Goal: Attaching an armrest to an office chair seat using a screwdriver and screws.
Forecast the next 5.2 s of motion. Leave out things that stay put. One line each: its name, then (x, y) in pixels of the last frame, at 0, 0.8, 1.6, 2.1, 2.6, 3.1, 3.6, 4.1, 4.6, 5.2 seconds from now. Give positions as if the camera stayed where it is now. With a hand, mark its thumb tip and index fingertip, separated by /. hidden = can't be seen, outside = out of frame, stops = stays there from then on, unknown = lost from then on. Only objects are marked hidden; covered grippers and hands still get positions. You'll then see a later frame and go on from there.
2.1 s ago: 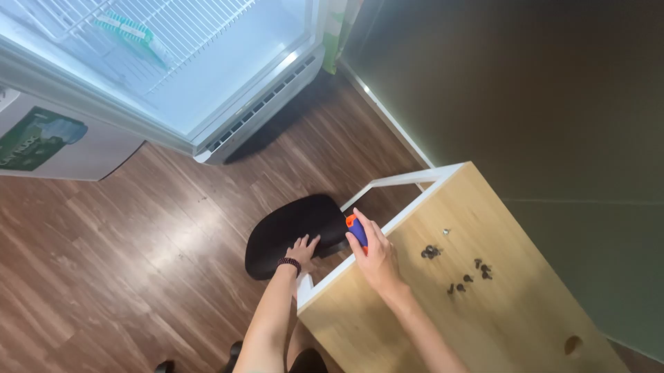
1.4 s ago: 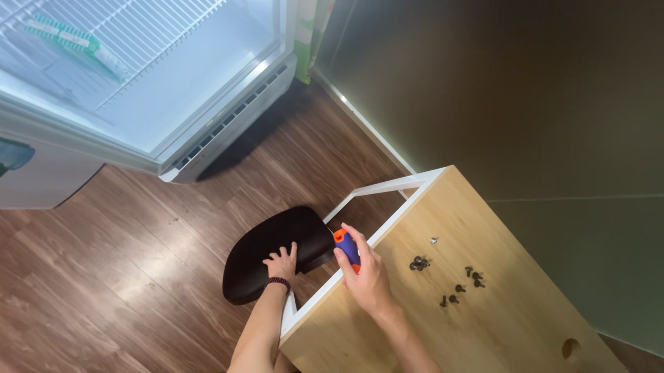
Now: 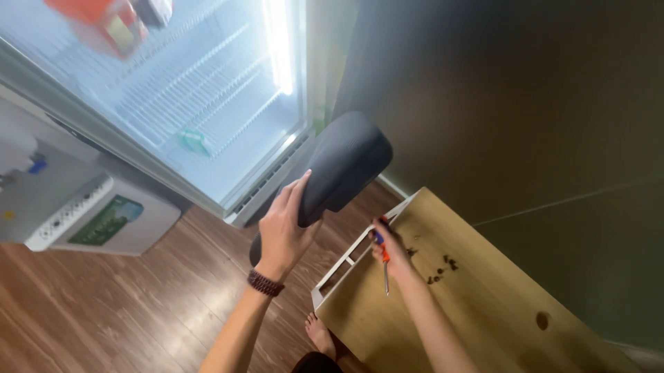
black office chair seat: (330, 174) outside (511, 363) (499, 355) (488, 346) (501, 351) (488, 340) outside stops
blue and orange screwdriver: (384, 254) outside outside outside outside outside outside (434, 294) (375, 241) (376, 249)
left hand: (320, 214)/(306, 171) outside/(599, 324) (431, 246)/(420, 232) (431, 250)/(417, 243) (436, 250)/(422, 243) (437, 258)/(429, 238) (417, 255)/(417, 234) (448, 284)/(439, 284) (387, 241)/(375, 236) (383, 248)/(373, 238)
right hand: (375, 222)/(375, 229) outside/(518, 369) outside outside outside outside (505, 372)/(505, 370) (481, 336)/(489, 319) outside outside

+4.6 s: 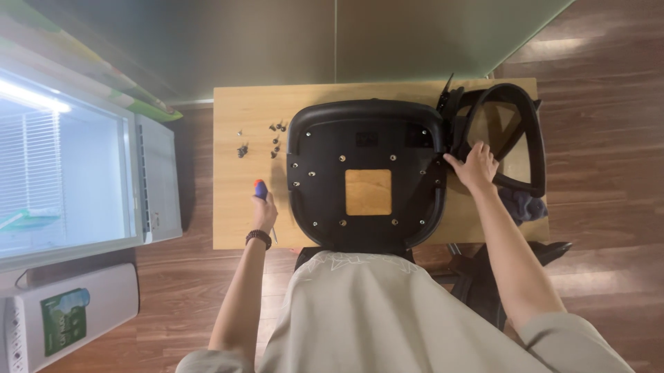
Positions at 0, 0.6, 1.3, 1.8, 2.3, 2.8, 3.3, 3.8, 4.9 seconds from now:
blue and orange screwdriver: (264, 201) (277, 203) (272, 188) (275, 188) (275, 195) (259, 184) (261, 182) (254, 175) (254, 175)
black loop armrest with mounting plate: (501, 143) (498, 145) (473, 124) (356, 133) (309, 162) (311, 164) (319, 164) (307, 170) (253, 172)
left hand: (272, 191)/(265, 197) (283, 197)/(272, 198) (279, 193)/(265, 185) (282, 196)/(266, 181) (282, 206)/(267, 193) (264, 192)/(255, 187) (268, 191)/(254, 183) (291, 158)/(304, 165) (256, 175)/(266, 164)
right hand: (444, 158)/(478, 143) (443, 163)/(471, 155) (416, 176)/(438, 155) (373, 183)/(360, 168) (316, 203)/(307, 176) (315, 192)/(310, 170) (321, 188)/(318, 172) (302, 206)/(302, 198) (342, 130)/(343, 88)

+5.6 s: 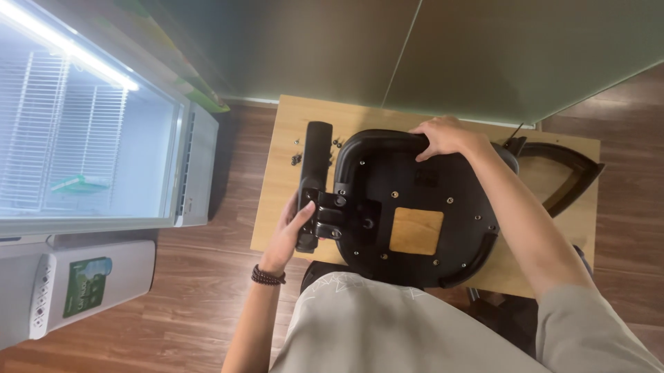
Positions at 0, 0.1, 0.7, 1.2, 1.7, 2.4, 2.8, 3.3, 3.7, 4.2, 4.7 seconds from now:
black office chair seat: (420, 208) (425, 208) (470, 216) (478, 231) (468, 237) (453, 238) (449, 238) (456, 240) stops
black loop armrest with mounting plate: (320, 199) (319, 195) (344, 181) (362, 182) (368, 188) (370, 197) (365, 195) (363, 196) (347, 196) (344, 194) (343, 192)
small black screw: hidden hidden hidden hidden (343, 142) (343, 142) (343, 142) (343, 142) (343, 142) (336, 137) (330, 133)
left hand: (311, 203)/(313, 183) (311, 201)/(312, 181) (342, 183)/(344, 164) (368, 178)/(370, 165) (384, 196)/(377, 176) (390, 212)/(378, 190) (389, 211)/(378, 189) (394, 213)/(376, 191) (383, 213)/(368, 184) (383, 211)/(364, 191) (380, 211)/(361, 189)
right hand: (420, 163)/(413, 131) (422, 166)/(415, 131) (505, 152)/(514, 102) (519, 168)/(527, 124) (502, 182)/(516, 151) (474, 182)/(482, 152) (469, 181)/(483, 154) (382, 170)/(375, 156) (324, 187)/(321, 178) (343, 139)/(341, 139) (339, 134)/(337, 137)

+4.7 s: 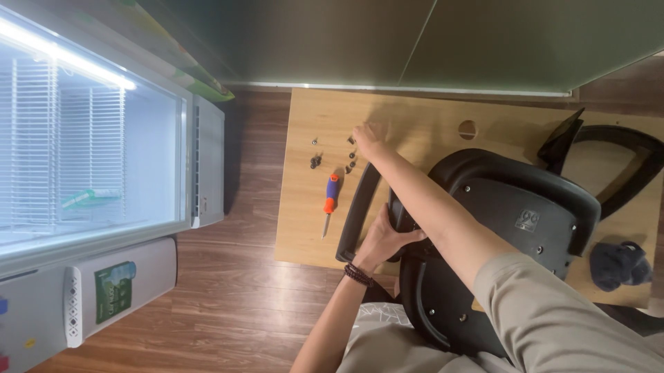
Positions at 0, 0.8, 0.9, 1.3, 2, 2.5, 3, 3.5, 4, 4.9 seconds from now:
black loop armrest with mounting plate: (380, 212) (385, 217) (388, 216) (397, 217) (405, 218) stops
small black screw: (354, 137) (384, 164) (397, 180) (491, 225) (497, 247) (465, 239) (464, 240) (460, 245) (457, 244) (455, 240)
left hand: (425, 235)/(398, 206) (427, 235)/(405, 211) (427, 234)/(406, 211) (433, 233)/(410, 210) (435, 237)/(416, 209) (435, 238)/(419, 211) (435, 241)/(421, 214) (437, 243)/(422, 214) (436, 241)/(415, 214) (435, 240)/(415, 212)
right hand: (363, 136)/(361, 139) (384, 167)/(396, 160) (397, 183)/(407, 177) (490, 226)/(485, 212) (492, 245)/(490, 235) (460, 234)/(463, 230) (458, 236)/(461, 236) (452, 239)/(458, 241) (450, 239)/(455, 233) (444, 235)/(454, 232)

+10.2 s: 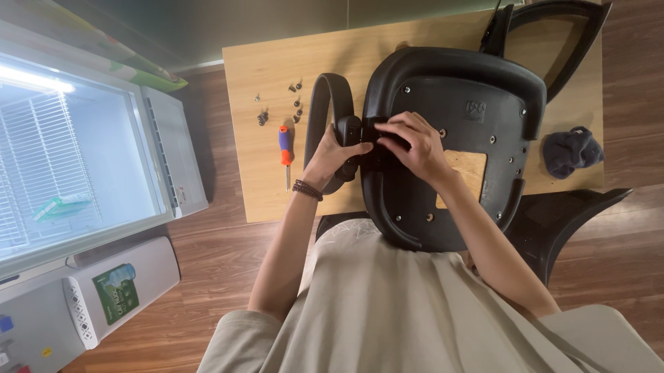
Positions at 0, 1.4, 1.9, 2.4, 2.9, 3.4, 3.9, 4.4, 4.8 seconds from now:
small black screw: (299, 85) (299, 85) (299, 85) (299, 85) (290, 70) (283, 58) (418, 107) (421, 143) (412, 155)
right hand: (379, 142)/(383, 128) (380, 139)/(388, 130) (373, 142)/(388, 133) (295, 63)/(299, 60) (302, 76)/(301, 76) (297, 62)/(296, 64) (420, 110)/(425, 102) (422, 149)/(422, 141) (414, 159)/(417, 149)

